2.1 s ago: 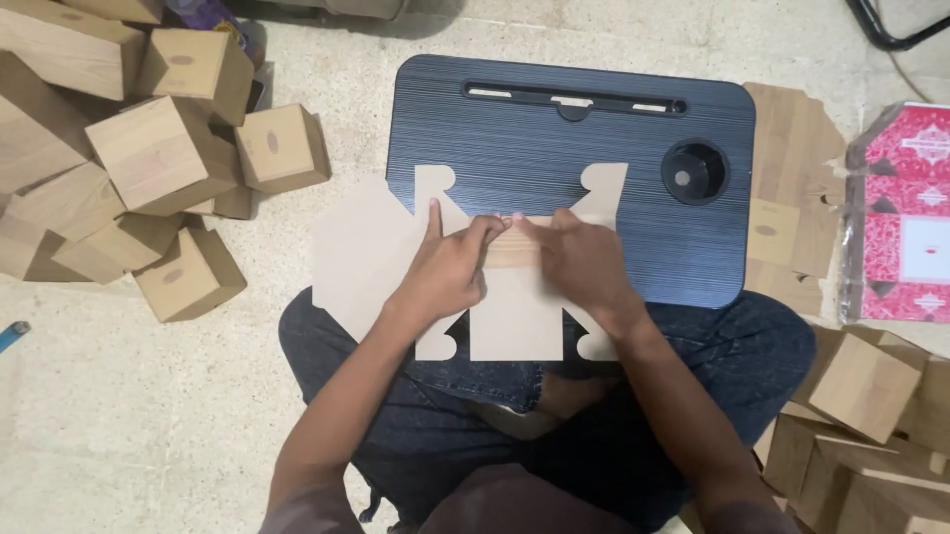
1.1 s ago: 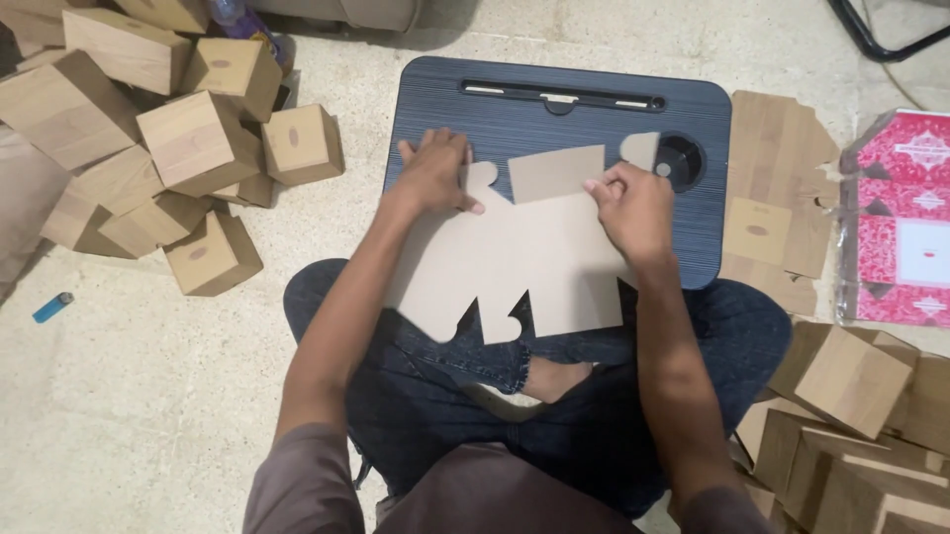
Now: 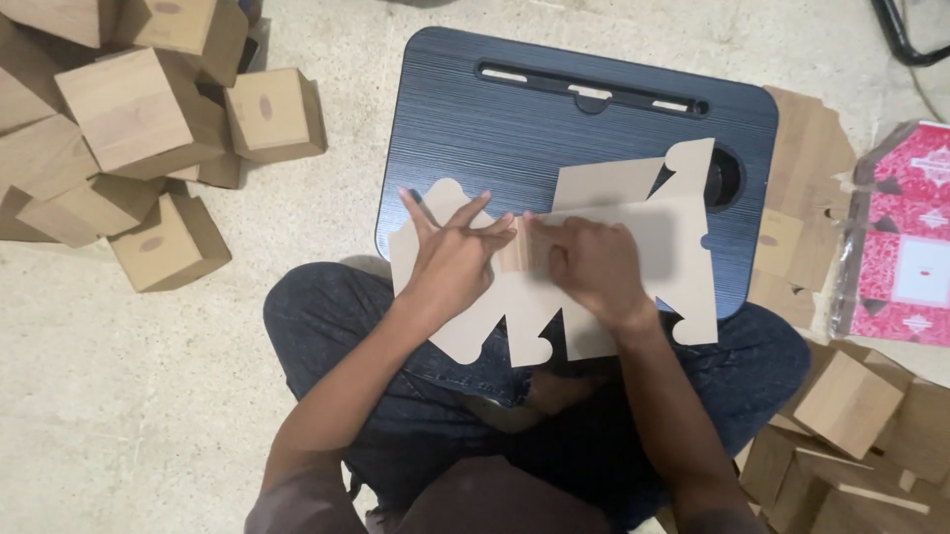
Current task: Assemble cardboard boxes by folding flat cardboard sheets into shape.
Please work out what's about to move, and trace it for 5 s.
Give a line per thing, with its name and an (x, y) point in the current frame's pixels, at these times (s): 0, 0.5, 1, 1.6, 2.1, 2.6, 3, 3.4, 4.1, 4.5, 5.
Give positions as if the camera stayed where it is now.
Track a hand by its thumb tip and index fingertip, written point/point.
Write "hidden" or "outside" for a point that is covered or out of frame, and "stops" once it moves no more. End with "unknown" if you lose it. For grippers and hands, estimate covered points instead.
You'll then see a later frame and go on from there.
wood-grain cardboard box blank: (552, 267) (563, 275) (564, 268) (556, 266) (563, 263) (567, 260) (573, 261) (595, 262) (644, 233) (624, 217) (611, 221)
left hand: (477, 257)/(510, 243) (457, 223)/(469, 200) (451, 263)/(431, 235) (430, 251)/(416, 227) (412, 269)/(425, 269) (402, 283)/(426, 263) (395, 298)/(427, 267) (446, 335)/(451, 284) (488, 273)/(504, 260) (493, 262)/(487, 262) (484, 252)/(463, 226)
right hand: (558, 242)/(530, 223) (572, 259)/(557, 220) (533, 208)/(552, 218) (471, 243)/(478, 208) (494, 248)/(481, 254) (473, 260)/(447, 255) (538, 259)/(502, 230) (527, 258)/(500, 234) (526, 322)/(521, 276) (526, 266)/(526, 261) (480, 268)/(512, 216)

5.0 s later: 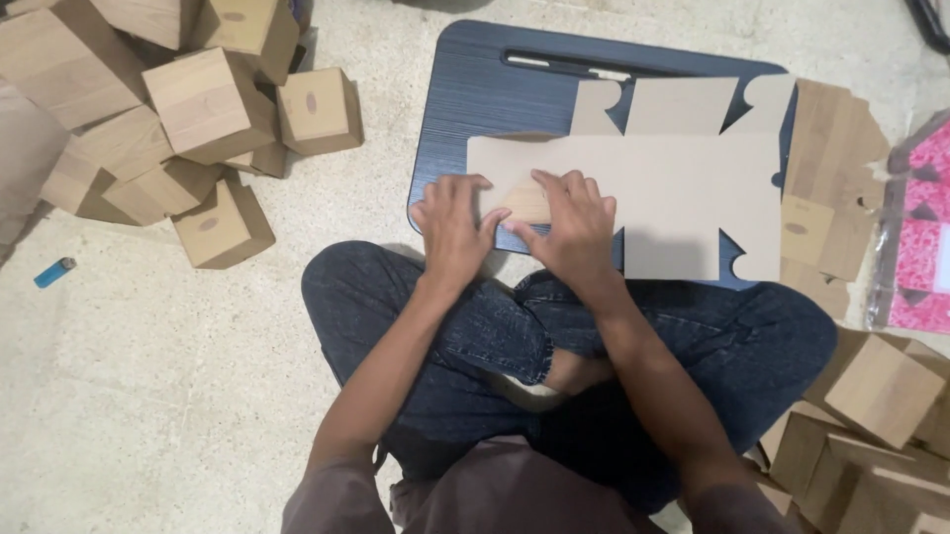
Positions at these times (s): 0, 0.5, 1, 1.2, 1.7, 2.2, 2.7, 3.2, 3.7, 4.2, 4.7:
wood-grain cardboard box blank: (626, 178) (635, 184) (673, 185) (672, 182) (657, 176) (654, 172) (658, 170) (650, 188) (606, 186) (596, 175) (581, 174)
left hand: (507, 214)/(488, 189) (493, 224)/(464, 177) (583, 289)/(579, 200) (593, 287)/(567, 199) (601, 227)/(580, 219) (596, 225)/(606, 193) (598, 220)/(595, 137) (582, 224)/(587, 142) (613, 306)/(627, 237) (594, 234)/(580, 231) (597, 202)/(577, 174)
right hand: (502, 221)/(533, 175) (588, 222)/(603, 166) (608, 295)/(607, 239) (623, 293)/(610, 237) (612, 216)/(625, 192) (608, 228)/(640, 148) (655, 208)/(679, 120) (652, 229)/(659, 166) (635, 298)/(634, 241) (651, 236)/(647, 237) (578, 286)/(599, 231)

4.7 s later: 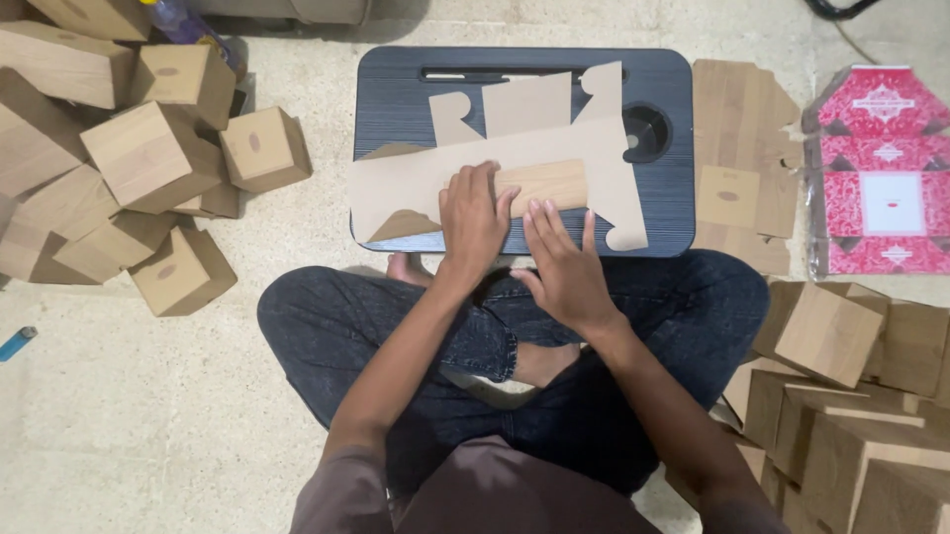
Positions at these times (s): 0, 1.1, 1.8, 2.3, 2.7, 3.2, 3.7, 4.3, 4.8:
wood-grain cardboard box blank: (497, 166) (477, 172) (469, 171) (478, 167) (476, 157) (458, 166) (443, 157) (442, 185) (445, 236)
left hand: (517, 191)/(494, 167) (515, 258)/(512, 217) (538, 244)/(545, 223) (568, 269)/(582, 218) (557, 259)/(566, 218) (542, 258)/(549, 215) (496, 212)/(496, 147) (496, 210)/(494, 200) (488, 256)/(495, 247)
right hand: (512, 272)/(523, 217) (598, 268)/(598, 253) (583, 218)/(592, 186) (588, 196)/(597, 178) (553, 248)/(556, 208) (584, 244)/(614, 202) (559, 230)/(570, 228) (544, 196)/(552, 204) (531, 228)/(547, 239)

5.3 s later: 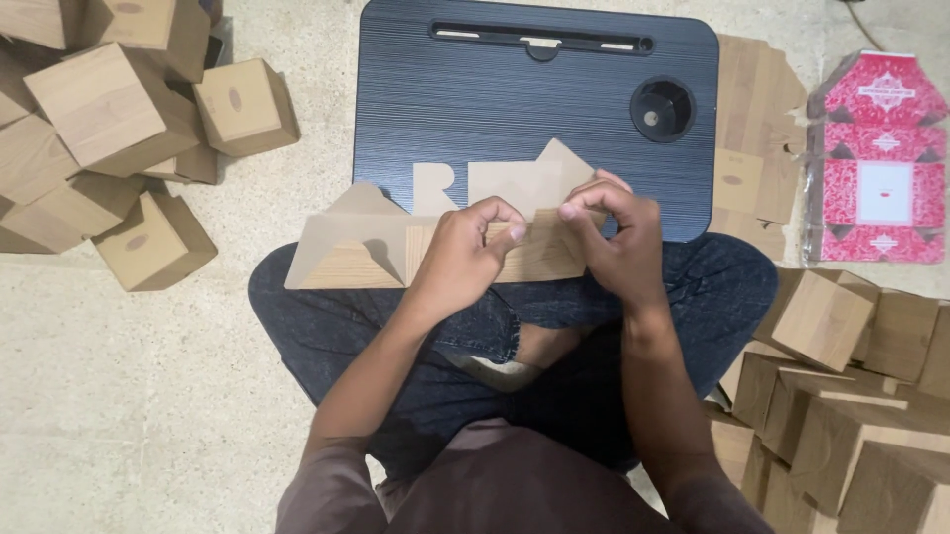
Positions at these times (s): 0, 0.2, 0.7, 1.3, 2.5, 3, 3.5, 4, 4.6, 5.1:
wood-grain cardboard box blank: (463, 225) (460, 224) (462, 233) (517, 232) (573, 194) (559, 202) (551, 210) (551, 215) (565, 192) (585, 200)
left hand: (520, 238)/(528, 234) (520, 235)/(526, 234) (511, 224)/(522, 236) (452, 219)/(458, 246) (489, 150)/(517, 119) (482, 146)/(483, 162) (491, 163)/(498, 187) (506, 185)/(513, 205) (491, 174)/(473, 211) (511, 194)/(509, 207)
right hand: (557, 204)/(565, 216) (563, 204)/(571, 217) (541, 217)/(551, 224) (724, 233)/(687, 131) (586, 238)/(594, 225) (568, 184)/(574, 229) (555, 187)/(569, 224) (552, 190)/(565, 226) (617, 177)/(634, 122) (609, 181)/(618, 188)

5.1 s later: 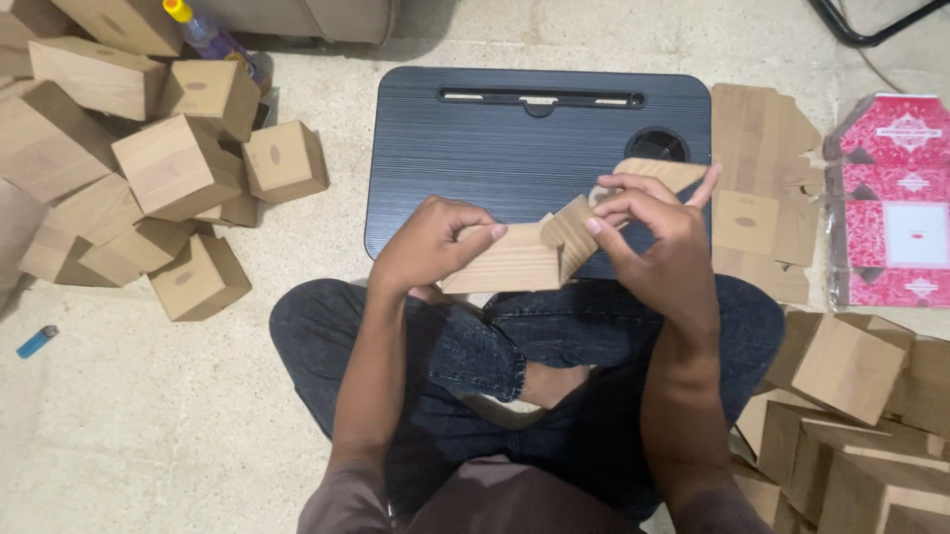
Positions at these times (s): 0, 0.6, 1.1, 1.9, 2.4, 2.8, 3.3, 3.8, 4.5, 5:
wood-grain cardboard box blank: (564, 240) (537, 241) (531, 245) (534, 259) (490, 202) (550, 203) (522, 215) (540, 226) (533, 238) (536, 246)
left hand: (496, 234)/(496, 247) (499, 239)/(488, 267) (503, 244)/(490, 274) (520, 239)/(501, 261) (510, 236)/(491, 206) (391, 261)/(386, 175) (482, 227)/(477, 216) (524, 225)/(522, 225) (526, 228)/(519, 234) (521, 225)/(524, 238)
right hand: (584, 222)/(593, 229) (537, 208)/(551, 220) (527, 222)/(541, 238) (522, 258)/(530, 261) (480, 298)/(496, 222) (550, 239)/(580, 181) (549, 251)/(567, 151) (551, 247)/(559, 251) (551, 245)/(564, 265) (556, 246)/(564, 267)

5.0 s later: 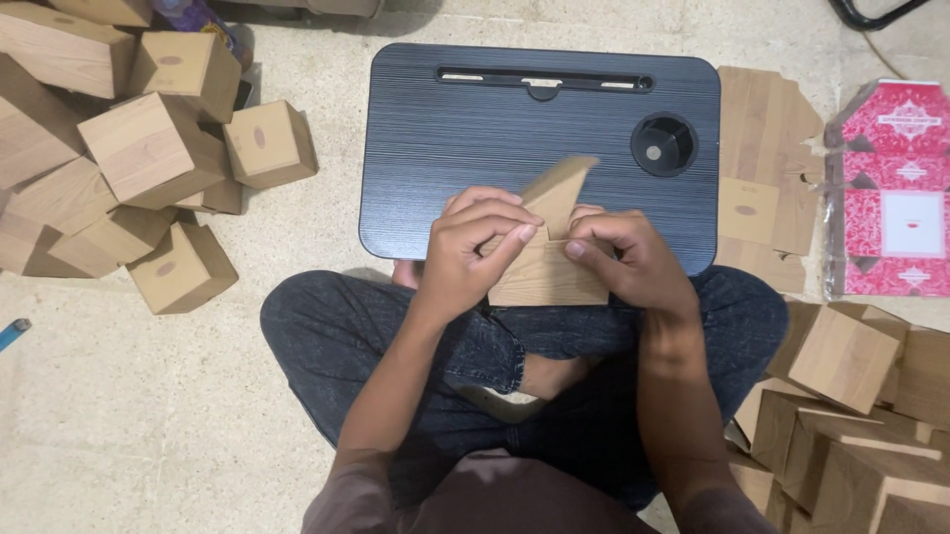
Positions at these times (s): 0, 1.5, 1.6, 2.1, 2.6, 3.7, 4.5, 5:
wood-grain cardboard box blank: (546, 246) (559, 234) (564, 231) (547, 218) (538, 345) (531, 319) (520, 370) (537, 284)
left hand: (532, 226)/(536, 238) (553, 250)/(551, 225) (558, 257)/(549, 236) (547, 227)/(535, 171) (517, 232)/(519, 242) (534, 237)/(526, 205) (491, 247)/(508, 169) (461, 249)/(424, 174)
right hand: (567, 246)/(574, 268) (564, 231)/(568, 250) (564, 233)/(567, 249) (504, 281)/(510, 273) (575, 249)/(574, 243) (575, 242)/(571, 252) (577, 265)/(549, 193) (584, 223)/(587, 224)

